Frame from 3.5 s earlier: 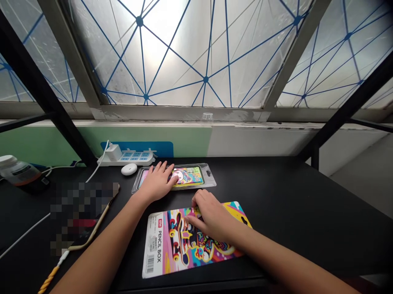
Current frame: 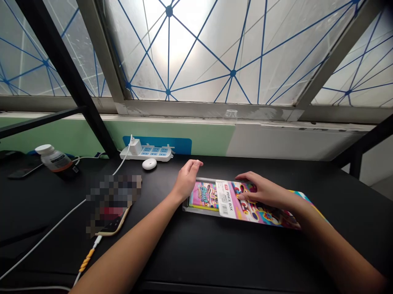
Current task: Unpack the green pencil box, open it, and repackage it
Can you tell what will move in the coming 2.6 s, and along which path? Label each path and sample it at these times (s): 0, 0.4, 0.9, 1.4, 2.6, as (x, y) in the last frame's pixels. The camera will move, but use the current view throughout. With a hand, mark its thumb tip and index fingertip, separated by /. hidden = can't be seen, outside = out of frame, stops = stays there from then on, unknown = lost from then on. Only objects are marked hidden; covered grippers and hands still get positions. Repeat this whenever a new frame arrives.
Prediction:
colorful pencil box backing card: (267, 207) (222, 196) (230, 190) (214, 198) (221, 182)
green pencil box in clear plastic tray: (226, 200) (225, 189) (225, 176) (209, 187) (221, 187)
left hand: (199, 162)/(204, 166) (203, 174)/(202, 174) (215, 180)/(203, 178) (218, 196)/(206, 184) (211, 194)/(208, 180)
right hand: (238, 195)/(236, 181) (193, 183)/(199, 182) (233, 185)/(242, 183) (221, 205)/(217, 203) (231, 191)/(231, 184)

